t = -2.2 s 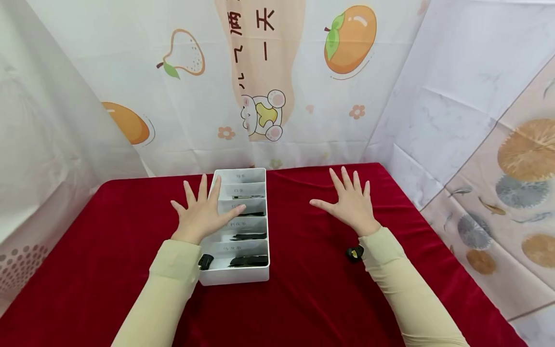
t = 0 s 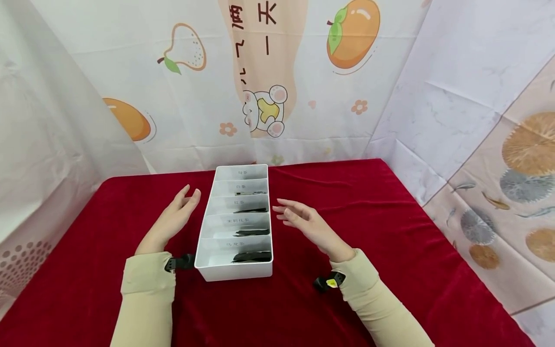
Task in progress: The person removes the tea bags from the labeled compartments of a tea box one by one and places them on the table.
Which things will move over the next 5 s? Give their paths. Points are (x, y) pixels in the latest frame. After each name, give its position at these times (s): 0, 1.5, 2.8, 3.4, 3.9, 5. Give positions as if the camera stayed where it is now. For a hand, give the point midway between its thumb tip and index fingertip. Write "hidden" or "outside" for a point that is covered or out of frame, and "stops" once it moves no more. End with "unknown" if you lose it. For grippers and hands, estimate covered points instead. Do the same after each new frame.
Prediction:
dark tea bag with pale yellow label: (252, 255) (252, 255) (246, 257) (247, 257) (250, 255) (252, 243)
left hand: (190, 188) (206, 203) (209, 204) stops
right hand: (277, 208) (254, 259) (257, 270) (257, 267) (258, 254) (262, 241)

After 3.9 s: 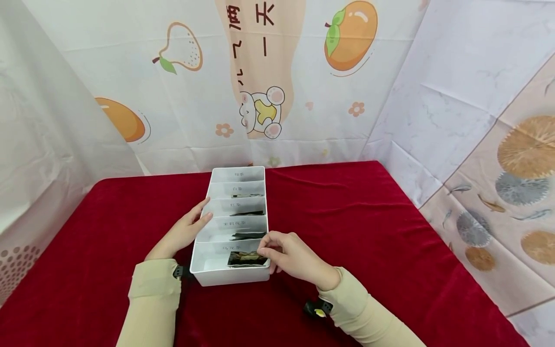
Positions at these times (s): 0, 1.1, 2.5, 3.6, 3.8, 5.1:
dark tea bag with pale yellow label: (247, 258) (250, 247) (295, 171) (286, 197) stops
right hand: (256, 258) (259, 244) (302, 160) (290, 187) (289, 189) (295, 188)

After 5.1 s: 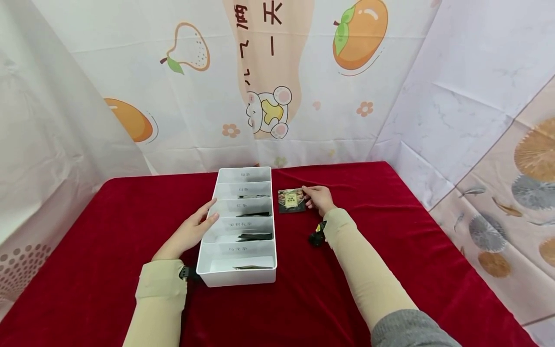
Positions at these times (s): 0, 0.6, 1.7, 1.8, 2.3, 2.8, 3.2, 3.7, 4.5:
right hand: (301, 189) (312, 183) (284, 198) (281, 201) (256, 241) (245, 269) (251, 275) (260, 282) (256, 270)

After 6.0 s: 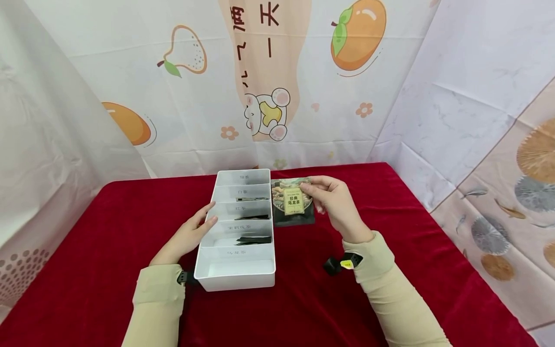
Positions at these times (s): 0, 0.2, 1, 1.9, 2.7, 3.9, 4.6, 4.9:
dark tea bag with pale yellow label: (292, 201) (299, 189) (306, 181) (311, 195) (310, 199) stops
right hand: (302, 185) (308, 173) (313, 165) (316, 184) (319, 189) stops

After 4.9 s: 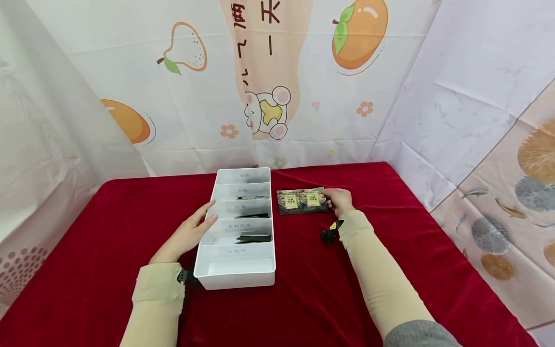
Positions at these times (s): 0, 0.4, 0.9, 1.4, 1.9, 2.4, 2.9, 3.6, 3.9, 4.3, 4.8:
right hand: (321, 190) (320, 191) (321, 191) (322, 189) (322, 182) (293, 187) (271, 210) (251, 243) (250, 245) (255, 248) (256, 249)

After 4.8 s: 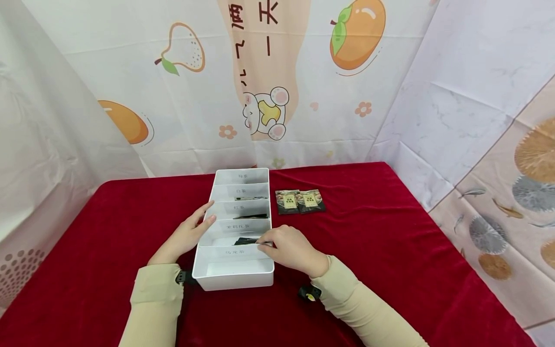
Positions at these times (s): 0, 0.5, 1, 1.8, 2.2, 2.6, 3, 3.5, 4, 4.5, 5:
dark tea bag with orange label: (248, 241) (248, 242) (249, 241) (251, 237) (251, 234) (255, 229) (268, 217) (285, 205) (301, 190) (315, 190) (328, 189)
right hand: (255, 250) (254, 247) (254, 244) (257, 233) (260, 228) (269, 219) (283, 203) (293, 186) (310, 173) (323, 173) (337, 174)

